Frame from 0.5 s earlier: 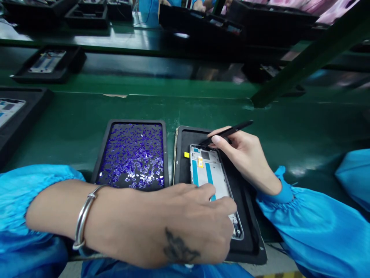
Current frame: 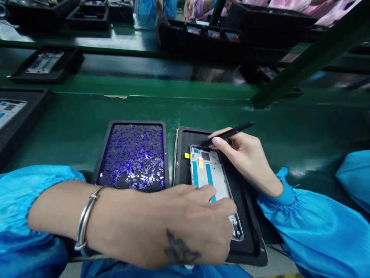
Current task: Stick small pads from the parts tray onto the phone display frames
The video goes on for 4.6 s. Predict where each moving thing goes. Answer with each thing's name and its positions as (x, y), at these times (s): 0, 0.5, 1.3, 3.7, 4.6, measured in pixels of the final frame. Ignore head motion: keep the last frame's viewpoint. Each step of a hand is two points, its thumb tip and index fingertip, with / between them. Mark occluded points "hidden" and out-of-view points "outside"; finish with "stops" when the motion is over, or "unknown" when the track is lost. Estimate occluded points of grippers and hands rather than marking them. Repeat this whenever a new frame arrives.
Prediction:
black tweezers: (227, 134) (228, 136) (283, 115) hidden (197, 184)
black tray with phone display frame: (216, 190) (216, 190) (238, 213) (154, 67) (154, 67)
left hand: (200, 239)/(204, 243) (202, 238)/(202, 238) outside/(209, 251) (63, 249)/(56, 257) (203, 104)/(206, 99)
right hand: (213, 137)/(209, 138) (213, 139)/(209, 138) (267, 111)/(253, 113) unknown

